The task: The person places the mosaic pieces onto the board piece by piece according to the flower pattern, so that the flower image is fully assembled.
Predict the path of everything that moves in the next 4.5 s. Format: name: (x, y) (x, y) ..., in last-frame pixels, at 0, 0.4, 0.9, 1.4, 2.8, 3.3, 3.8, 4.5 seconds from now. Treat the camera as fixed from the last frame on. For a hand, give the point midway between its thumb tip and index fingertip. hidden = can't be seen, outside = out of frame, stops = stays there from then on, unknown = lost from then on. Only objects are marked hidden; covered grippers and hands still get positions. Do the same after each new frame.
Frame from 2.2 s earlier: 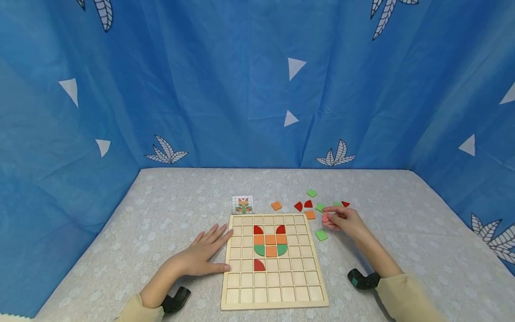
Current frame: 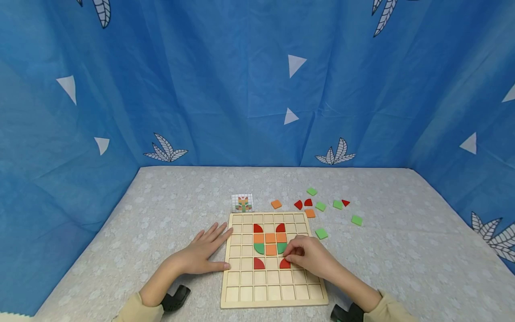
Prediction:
light green square tile: (321, 233) (321, 233) (321, 233) (321, 233) (313, 231) (301, 247) (297, 258) (297, 263)
right hand: (284, 262) (285, 258) (315, 226) (321, 233) (316, 229) (303, 246) (298, 257) (297, 260)

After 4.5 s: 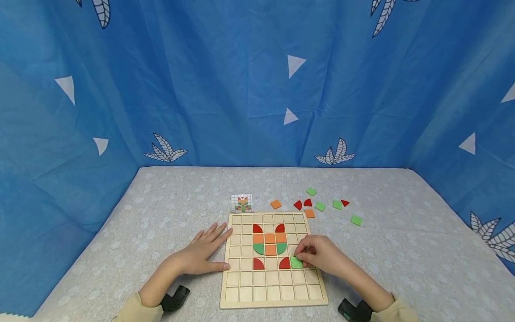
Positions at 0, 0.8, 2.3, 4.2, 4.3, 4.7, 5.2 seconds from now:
light green square tile: (356, 220) hidden (348, 217) (269, 238) (268, 240) (255, 256) (247, 262)
right hand: (296, 261) (341, 216) (352, 216) (271, 236) (270, 238) (256, 254) (247, 261)

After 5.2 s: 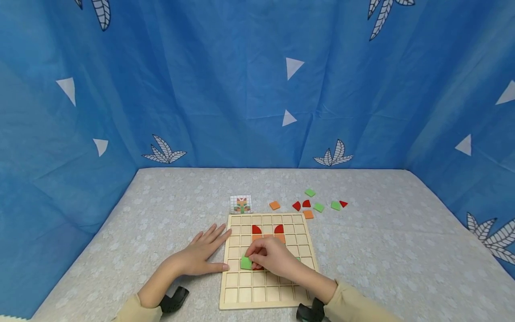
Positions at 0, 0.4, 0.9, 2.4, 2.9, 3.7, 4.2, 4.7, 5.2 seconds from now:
light green square tile: (319, 207) (319, 207) (319, 207) (319, 207) (318, 206) (317, 209) (316, 211) (316, 212) (308, 214)
right hand: (246, 262) (244, 262) (244, 262) (323, 204) (320, 208) (320, 209) (319, 210) (320, 210) (311, 213)

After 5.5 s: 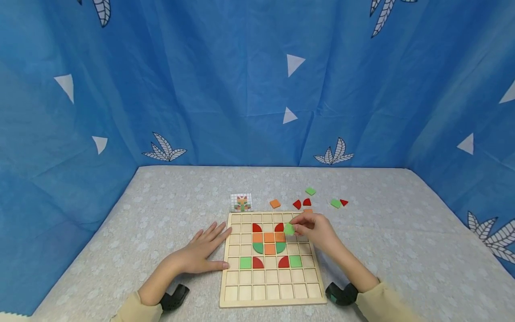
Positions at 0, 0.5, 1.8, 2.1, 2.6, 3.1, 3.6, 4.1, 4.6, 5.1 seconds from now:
light green square tile: (290, 230) (275, 249) (271, 262) stops
right hand: (292, 227) (276, 248) (271, 261) (271, 259) (277, 246) (303, 222) (336, 198) (342, 203) stops

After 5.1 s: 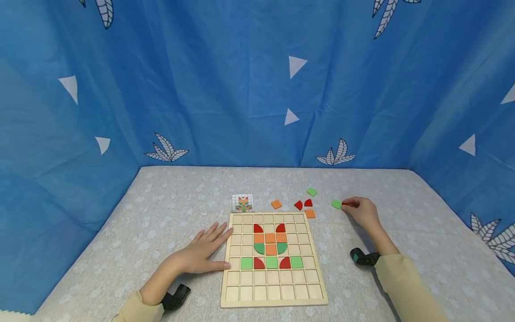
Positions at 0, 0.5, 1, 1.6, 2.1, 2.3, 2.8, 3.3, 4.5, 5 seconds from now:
small red triangle tile: (348, 204) (347, 206) (348, 205) (346, 204) (348, 203) (348, 201) (334, 198) (301, 206) (271, 223) (270, 226)
right hand: (345, 206) (346, 207) (347, 207) (349, 206) (350, 207) (350, 205) (334, 199) (303, 208) (271, 223) (271, 224)

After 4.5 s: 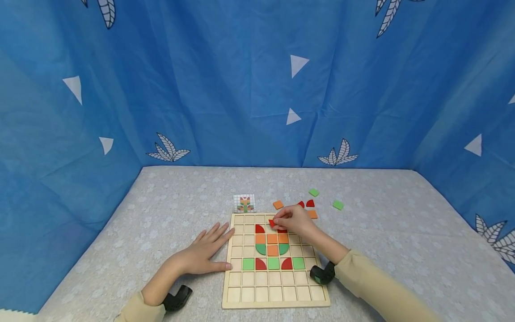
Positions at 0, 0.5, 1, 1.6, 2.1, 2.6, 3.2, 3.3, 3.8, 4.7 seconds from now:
right hand: (273, 224) (272, 225) (273, 225) (272, 223) (271, 221) (277, 217) (285, 215) (289, 213) (327, 198) (341, 206)

